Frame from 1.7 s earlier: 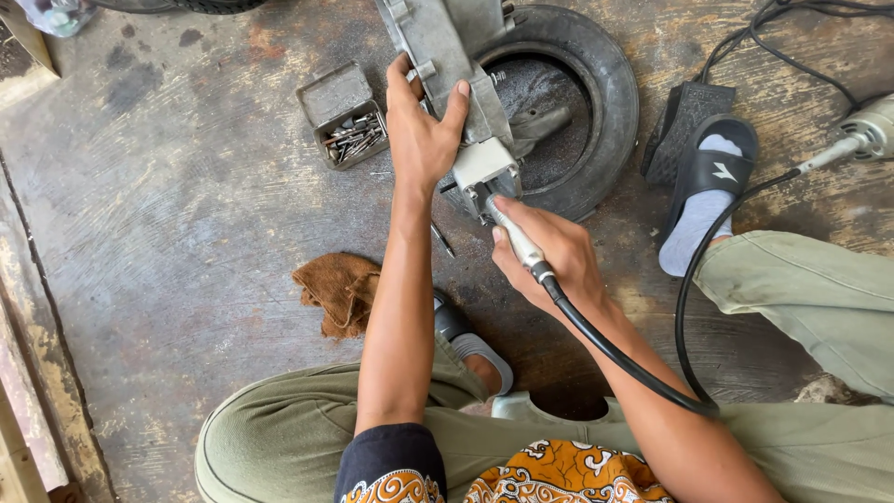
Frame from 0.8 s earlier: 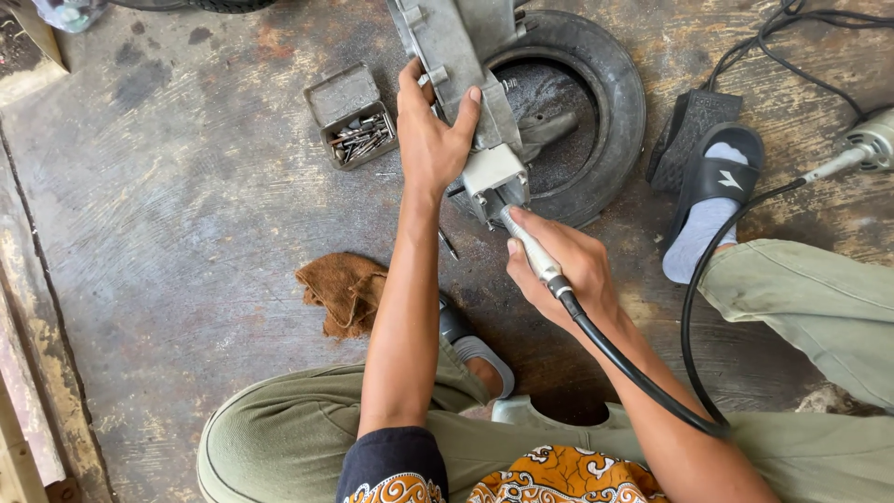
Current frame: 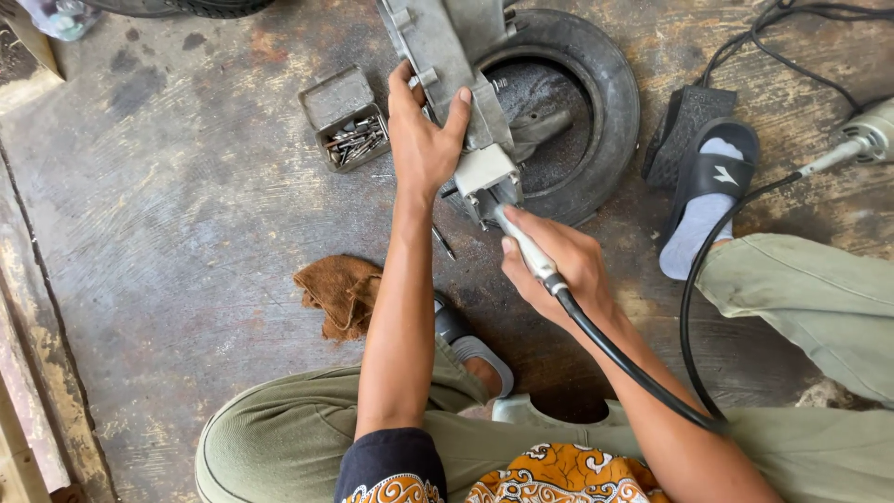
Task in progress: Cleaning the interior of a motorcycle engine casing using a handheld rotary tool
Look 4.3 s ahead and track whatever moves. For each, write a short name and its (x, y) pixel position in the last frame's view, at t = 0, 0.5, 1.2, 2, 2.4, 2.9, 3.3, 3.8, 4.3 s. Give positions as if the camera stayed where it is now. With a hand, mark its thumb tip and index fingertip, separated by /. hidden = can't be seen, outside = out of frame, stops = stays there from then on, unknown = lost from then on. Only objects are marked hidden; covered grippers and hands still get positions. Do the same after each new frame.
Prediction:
silver rotary tool handpiece with black flexible shaft: (529, 247) (527, 252) (515, 257) (515, 249) (520, 254) (510, 258) (503, 259) (528, 250) (533, 252)
right hand: (508, 251)/(507, 211) (506, 253)/(506, 211) (499, 257)/(498, 216) (497, 249)/(498, 210) (504, 254)/(505, 214) (496, 261)/(497, 218) (486, 257)/(489, 217) (508, 253)/(508, 213) (512, 254)/(512, 212)

